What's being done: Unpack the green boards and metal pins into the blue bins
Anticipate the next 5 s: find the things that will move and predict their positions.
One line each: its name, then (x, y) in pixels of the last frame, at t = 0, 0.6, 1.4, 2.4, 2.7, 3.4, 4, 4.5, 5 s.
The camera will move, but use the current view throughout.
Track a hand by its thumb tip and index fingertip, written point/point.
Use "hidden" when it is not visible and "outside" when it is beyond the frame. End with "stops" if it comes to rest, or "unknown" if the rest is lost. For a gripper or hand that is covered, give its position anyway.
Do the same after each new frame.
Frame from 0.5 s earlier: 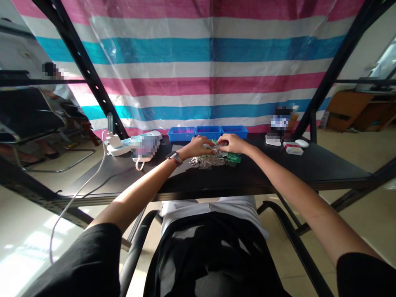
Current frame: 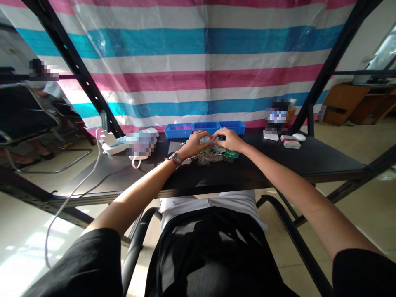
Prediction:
left hand: (212, 143)/(211, 141) (212, 135)/(206, 133) (206, 130)/(206, 130) (177, 117)/(179, 120) (205, 138)/(204, 139) (206, 144)/(208, 145) (209, 138)/(208, 139) (209, 137)/(206, 138) (209, 135)/(205, 141)
right hand: (213, 142)/(213, 141) (211, 136)/(212, 133) (214, 131)/(212, 130) (212, 135)/(217, 136) (216, 142)/(215, 141) (216, 137)/(219, 138) (211, 136)/(219, 134) (209, 136)/(213, 135) (213, 132)/(216, 134)

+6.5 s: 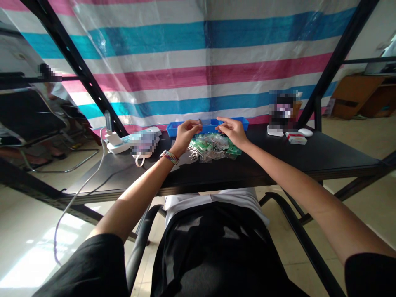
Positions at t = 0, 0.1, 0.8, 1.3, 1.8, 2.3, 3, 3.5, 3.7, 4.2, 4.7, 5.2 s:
small clear plastic bag: hidden hidden (217, 134) (216, 128) (213, 130) (209, 136) (210, 134) (208, 129) (203, 127) (185, 126) hidden hidden
small clear plastic bag: hidden hidden hidden hidden hidden hidden hidden hidden hidden hidden (220, 130) (210, 125)
left hand: (202, 126)/(199, 126) (197, 124)/(194, 125) (178, 121)/(180, 122) (179, 119)/(178, 122) (210, 133)/(208, 133) (211, 136)/(205, 136) (210, 133)/(208, 137) (208, 131)/(205, 135) (203, 128)/(200, 131) (187, 120)/(185, 122) (197, 121)/(194, 121) (211, 128)/(207, 130)
right hand: (217, 128)/(215, 124) (218, 133)/(216, 131) (220, 138)/(216, 133) (218, 128)/(221, 127) (215, 130)/(221, 129) (210, 137)/(213, 134) (211, 135)/(211, 134) (214, 133)/(211, 130) (217, 132)/(215, 130) (217, 144)/(221, 141) (217, 133)/(218, 129) (209, 126)/(211, 122)

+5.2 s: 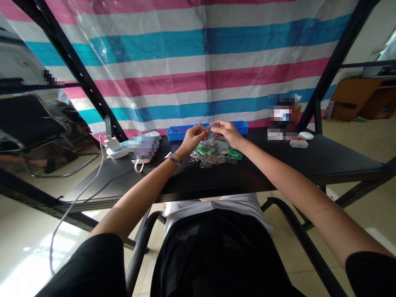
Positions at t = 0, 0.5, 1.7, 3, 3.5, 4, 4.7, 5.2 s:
small clear plastic bag: (210, 130) (207, 133) (209, 135) (181, 126) hidden hidden hidden hidden
left hand: (211, 132)/(208, 134) (206, 126)/(207, 140) (206, 126)/(207, 141) (181, 119)/(180, 123) unknown
right hand: (209, 130)/(211, 126) (206, 133)/(209, 133) (209, 133)/(212, 133) (216, 132)/(215, 129) (213, 145)/(211, 145) unknown

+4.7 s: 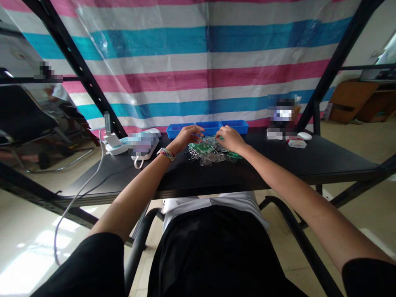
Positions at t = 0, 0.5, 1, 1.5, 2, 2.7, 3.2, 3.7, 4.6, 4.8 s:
small clear plastic bag: (215, 139) (210, 133) (209, 136) (207, 133) (211, 135) (207, 133) (199, 126) hidden hidden hidden
small clear plastic bag: hidden hidden hidden hidden hidden hidden hidden (222, 145) (212, 134) (211, 135)
left hand: (201, 131)/(203, 131) (210, 132)/(207, 131) (211, 132)/(204, 135) (207, 127)/(208, 136) (210, 136)/(208, 136) (205, 125)/(207, 136) (198, 125)/(197, 125) (176, 116)/(179, 119) (214, 137)/(208, 138) (213, 134)/(208, 137)
right hand: (218, 138)/(216, 140) (211, 130)/(214, 132) (209, 135)/(212, 134) (209, 134)/(211, 133) (211, 130)/(211, 126) (209, 133)/(211, 133) (218, 128)/(217, 126) (221, 150)/(223, 144) (209, 136)/(212, 132) (209, 138)/(213, 136)

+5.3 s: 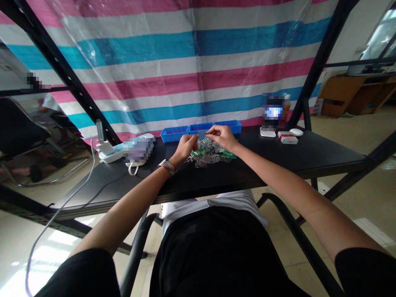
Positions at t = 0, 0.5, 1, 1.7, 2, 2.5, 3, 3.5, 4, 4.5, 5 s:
small clear plastic bag: (204, 139) (202, 135) (182, 127) hidden hidden hidden hidden hidden hidden hidden hidden
small clear plastic bag: hidden hidden hidden (213, 141) (214, 136) (205, 135) (203, 139) (202, 137) (203, 136) (202, 139) (199, 138)
left hand: (201, 135)/(196, 144) (204, 134)/(202, 138) (185, 125)/(181, 125) (171, 125)/(174, 125) (178, 128)/(181, 128) (204, 139)/(204, 137) (204, 138)/(200, 139) (197, 129)/(198, 145) (202, 134)/(200, 140) (201, 133)/(196, 146) (198, 135)/(198, 138)
right hand: (202, 135)/(207, 135) (203, 135)/(201, 135) (215, 130)/(211, 127) (211, 145)/(212, 140) (217, 139)/(212, 135) (206, 137)/(205, 132) (201, 140)/(204, 137) (201, 136)/(207, 135) (205, 134)/(205, 133) (203, 136)/(207, 136) (202, 141)/(200, 141)

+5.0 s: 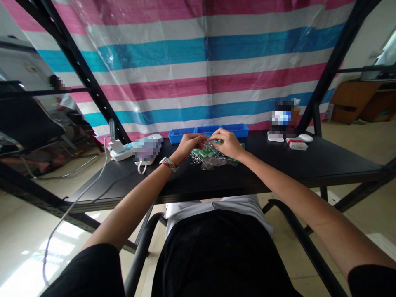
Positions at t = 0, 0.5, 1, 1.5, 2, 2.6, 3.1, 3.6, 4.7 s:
small clear plastic bag: (206, 140) (179, 127) hidden hidden hidden hidden hidden hidden hidden
small clear plastic bag: hidden hidden (210, 143) (208, 137) (207, 135) (208, 139) (207, 138) (207, 138) (197, 133)
left hand: (205, 137)/(206, 140) (179, 123)/(177, 124) (180, 128)/(181, 124) (188, 128)/(190, 129) (208, 139)/(206, 138) (210, 137)/(205, 139) (212, 141)/(206, 139) (208, 138)/(203, 145) (197, 131)/(194, 131)
right hand: (209, 143)/(207, 143) (222, 138)/(218, 139) (209, 144)/(208, 141) (210, 138)/(209, 136) (206, 137)/(207, 132) (204, 138)/(209, 137) (206, 141)/(209, 138) (206, 136)/(209, 136) (215, 131)/(213, 131)

